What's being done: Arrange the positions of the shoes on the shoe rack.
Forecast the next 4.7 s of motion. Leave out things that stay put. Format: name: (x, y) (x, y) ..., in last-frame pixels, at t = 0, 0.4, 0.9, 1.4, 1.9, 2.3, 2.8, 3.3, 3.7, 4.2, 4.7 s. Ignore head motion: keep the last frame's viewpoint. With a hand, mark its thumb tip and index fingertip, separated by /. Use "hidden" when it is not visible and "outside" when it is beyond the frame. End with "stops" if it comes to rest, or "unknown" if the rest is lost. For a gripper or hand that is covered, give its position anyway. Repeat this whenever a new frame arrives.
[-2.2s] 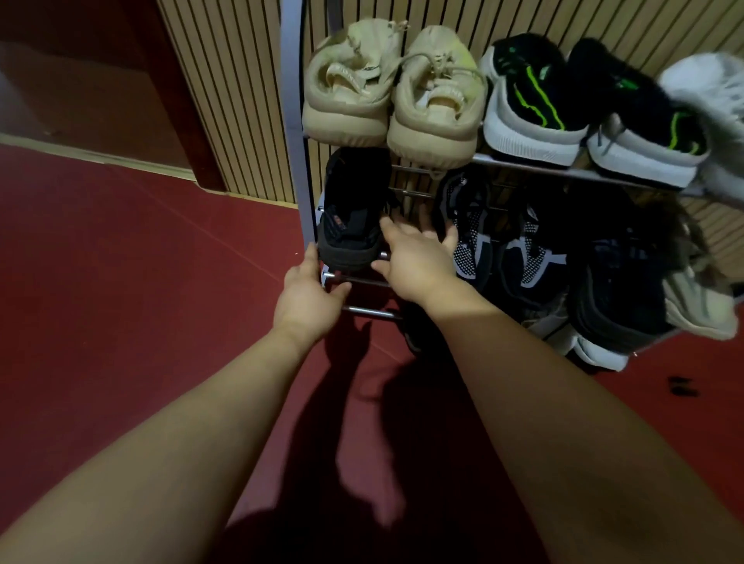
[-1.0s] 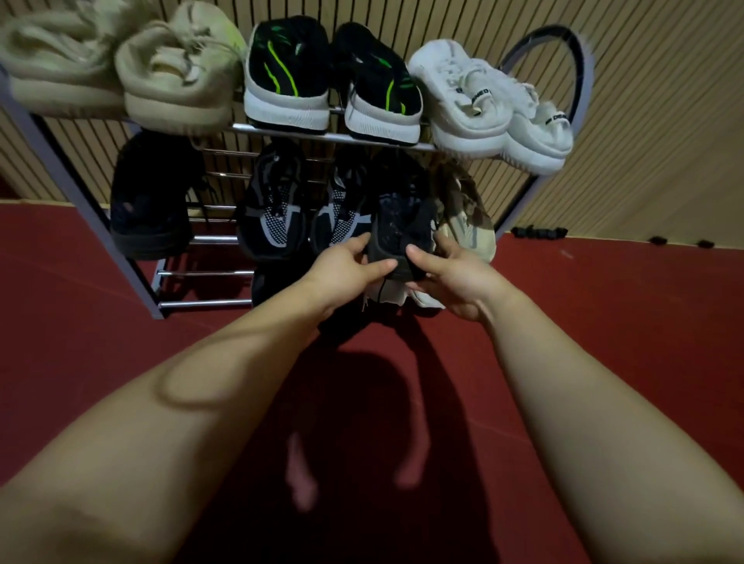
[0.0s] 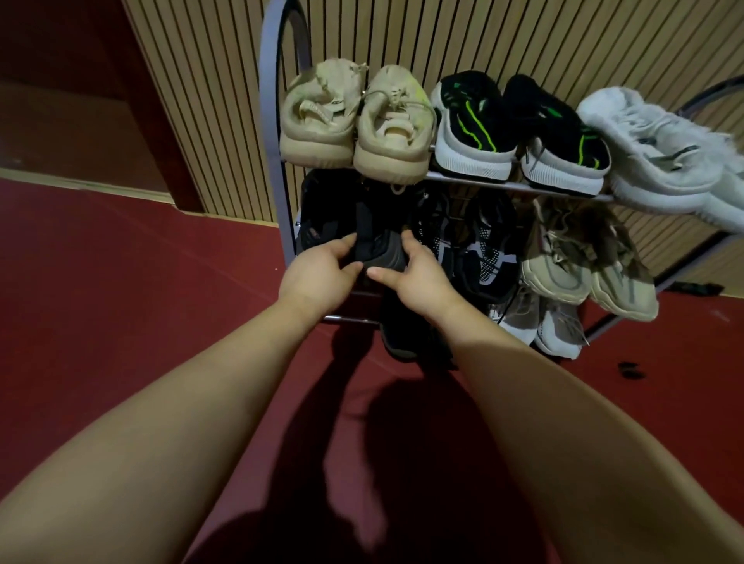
plain black sneaker: (379, 227) (381, 222) (390, 227) stops
black sneaker with white mesh pattern: (434, 227) (434, 227) (428, 228) (432, 226) (445, 232) (450, 233) (449, 235) (474, 251) (451, 239) (495, 308) (527, 335)
left hand: (357, 256)/(351, 223) (362, 238)/(359, 198) (375, 264)/(383, 219) (388, 259)/(380, 207) (389, 260)/(379, 206) (393, 262)/(379, 207) (392, 271)/(378, 208) (443, 293)/(437, 224) (387, 303)/(382, 237) (444, 319)/(468, 224) (458, 342)/(488, 282)
right hand: (369, 271)/(406, 230) (376, 258)/(388, 235) (421, 255)/(438, 223) (415, 240)/(421, 238) (453, 249)/(462, 231) (455, 253)/(467, 237) (458, 257)/(464, 239) (473, 278)/(516, 230) (434, 292)/(473, 222) (525, 359)/(514, 251) (585, 385)/(548, 299)

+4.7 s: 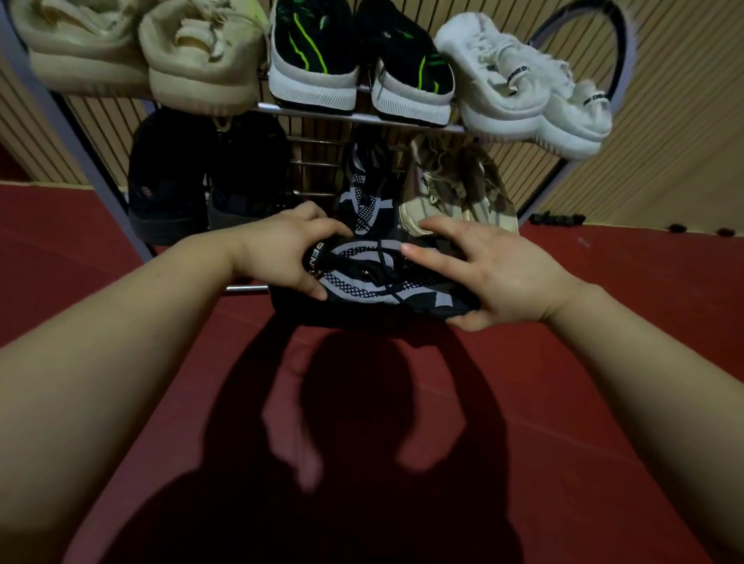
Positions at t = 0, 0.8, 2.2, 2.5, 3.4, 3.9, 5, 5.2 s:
black sneaker with white mesh pattern: (389, 277) (409, 254) (499, 212) (498, 214) (497, 207) stops
black sneaker with white mesh pattern: (366, 186) (366, 186) (381, 181) (365, 194) (355, 267) (382, 268) (336, 202) (336, 201)
left hand: (327, 294)/(356, 228) (366, 308)/(351, 232) (394, 236)/(352, 164) (376, 250)/(321, 172) (288, 340)/(327, 209) (309, 304)/(361, 203) (326, 269)/(299, 196) (337, 249)/(307, 168)
right hand: (448, 317)/(404, 237) (481, 252)/(519, 193) (492, 238)/(535, 183) (498, 237)/(524, 182) (409, 291)/(410, 182) (428, 315)/(445, 190) (343, 270)/(375, 209) (337, 258)/(358, 211)

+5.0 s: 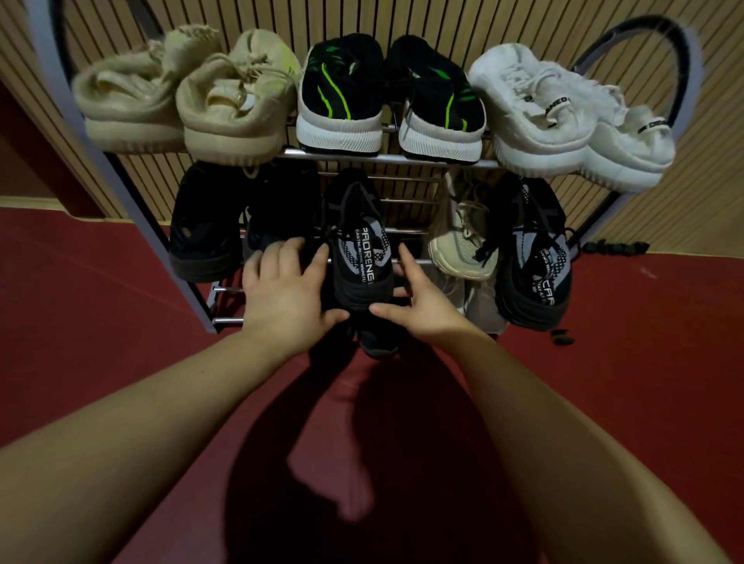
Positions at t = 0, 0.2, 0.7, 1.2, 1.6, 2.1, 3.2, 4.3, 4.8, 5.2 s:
black sneaker with white mesh pattern: (531, 250) (531, 250) (531, 250) (531, 250) (531, 250) (531, 250) (531, 250) (541, 240) (410, 210) (413, 209)
black sneaker with white mesh pattern: (360, 241) (360, 239) (352, 230) (355, 227) (353, 226) (348, 222) (346, 224) (356, 201) stops
left hand: (349, 308)/(324, 235) (361, 288)/(332, 207) (346, 277)/(315, 193) (336, 268)/(306, 197) (322, 281)/(300, 200) (345, 273)/(347, 217) (345, 265)/(338, 226) (389, 274)/(372, 207) (357, 269)/(345, 194) (359, 264)/(357, 192)
right hand: (367, 308)/(403, 245) (361, 296)/(385, 247) (353, 277)/(380, 228) (359, 268)/(386, 225) (351, 267)/(382, 229) (354, 268)/(367, 231) (369, 258)/(364, 224) (498, 274)/(587, 231) (370, 240)/(429, 198) (372, 253)/(418, 209)

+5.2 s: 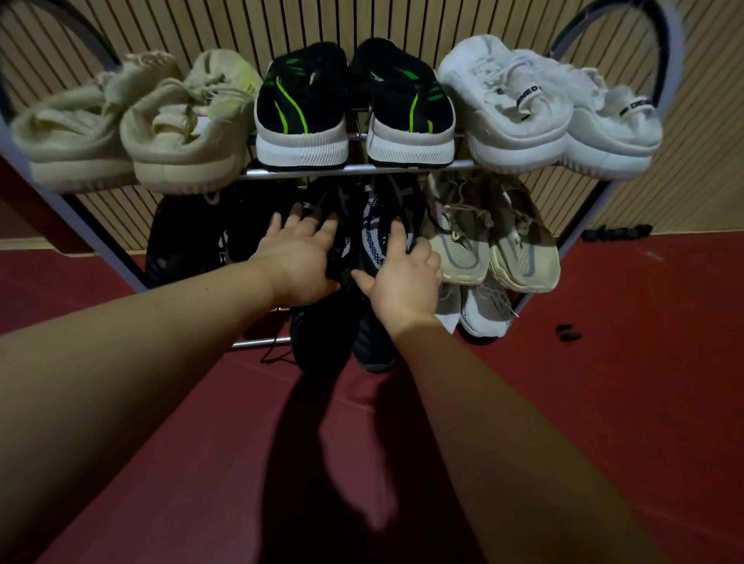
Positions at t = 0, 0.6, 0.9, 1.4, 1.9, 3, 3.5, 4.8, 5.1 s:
black sneaker with white mesh pattern: (331, 213) (325, 220) (324, 222) (321, 225) (364, 244) (364, 244) (364, 244) hidden hidden
cream and grey lettered sneaker: (522, 235) (522, 235) (522, 235) (522, 235) (516, 223) (568, 260) (643, 358) (344, 214) (319, 239)
cream and grey lettered sneaker: (458, 229) (458, 229) (458, 229) (458, 229) (458, 229) (458, 229) (458, 229) (474, 241) (461, 230)
left hand: (341, 280)/(334, 205) (344, 286)/(336, 230) (344, 286)/(337, 234) (343, 284)/(335, 234) (382, 279)/(364, 208) (445, 301)/(431, 233) (542, 368)/(579, 261) (345, 250)/(302, 203) (393, 310)/(400, 223)
right hand: (355, 267)/(399, 217) (377, 277)/(381, 233) (374, 273)/(378, 234) (374, 274)/(379, 234) (495, 245)/(560, 215) (574, 308)/(656, 257) outside (453, 290)/(518, 242) (430, 263)/(486, 223)

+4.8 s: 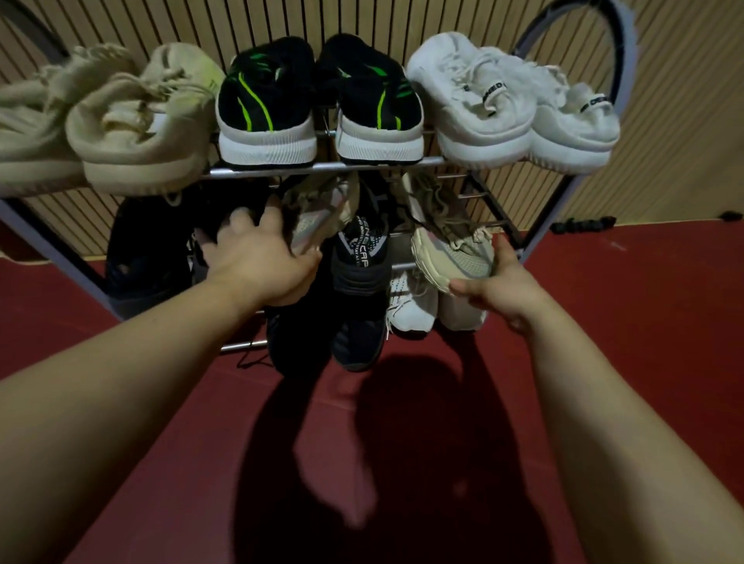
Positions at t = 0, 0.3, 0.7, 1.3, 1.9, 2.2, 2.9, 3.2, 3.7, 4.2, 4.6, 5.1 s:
cream and grey lettered sneaker: (316, 212) (292, 238) (292, 238) (292, 238) (292, 238) (292, 238) (292, 238) (292, 238) (292, 238) (292, 238) (292, 238) (299, 240)
cream and grey lettered sneaker: (448, 236) (435, 225) (449, 244) (498, 265) (450, 309) (424, 265) (442, 242) (466, 228) (475, 221) (483, 223) (488, 219) (488, 219)
left hand: (318, 249)/(272, 202) (369, 308)/(372, 220) (354, 328)/(361, 254) (379, 290)/(381, 215) (396, 382)/(425, 303) (422, 335)/(418, 277) (448, 298)/(427, 238) (484, 271)/(462, 240) (500, 252)/(482, 232) (480, 273)/(487, 223) (326, 317)/(355, 240) (282, 313)/(262, 244)
right hand: (428, 285)/(490, 236) (405, 260)/(459, 218) (438, 306)/(477, 228) (466, 293)/(476, 201) (473, 339)/(425, 240) (458, 268)/(429, 196) (454, 297)/(466, 249) (497, 270)/(513, 235) (519, 255)/(535, 228) (507, 260)/(546, 231) (401, 255)/(443, 210) (268, 283)/(324, 217)

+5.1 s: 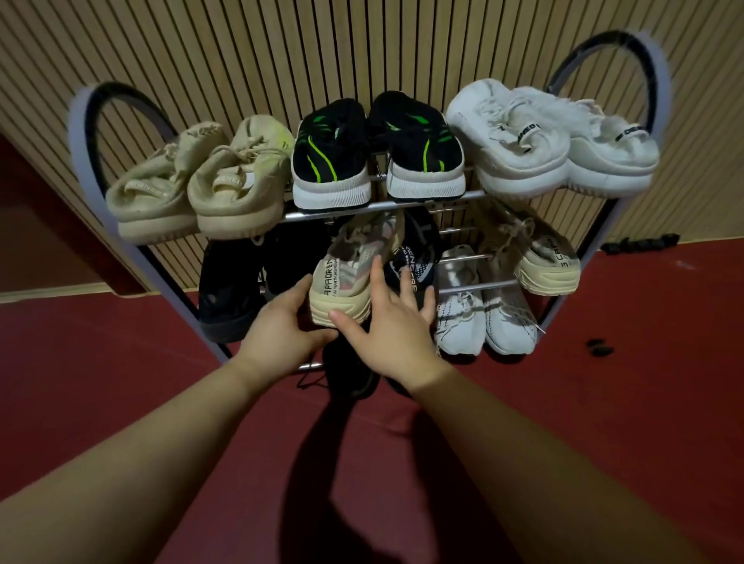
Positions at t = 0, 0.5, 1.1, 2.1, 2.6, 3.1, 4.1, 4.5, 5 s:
cream and grey lettered sneaker: (355, 270) (421, 259) (480, 253) (485, 258) (479, 264) (484, 265) (474, 257) stops
cream and grey lettered sneaker: (531, 248) (531, 248) (531, 248) (531, 248) (531, 248) (531, 248) (521, 220) (530, 251) (538, 242)
left hand: (342, 335)/(324, 274) (426, 313)/(394, 267) (480, 296)/(463, 255) (499, 307)/(485, 239) unknown
right hand: (331, 308)/(377, 249) (420, 293)/(451, 239) (484, 294)/(504, 244) (495, 285)/(503, 250) (501, 255)/(497, 255) (517, 263)/(501, 252) (497, 232)/(489, 203) (501, 234)/(484, 219) (477, 294)/(492, 253)

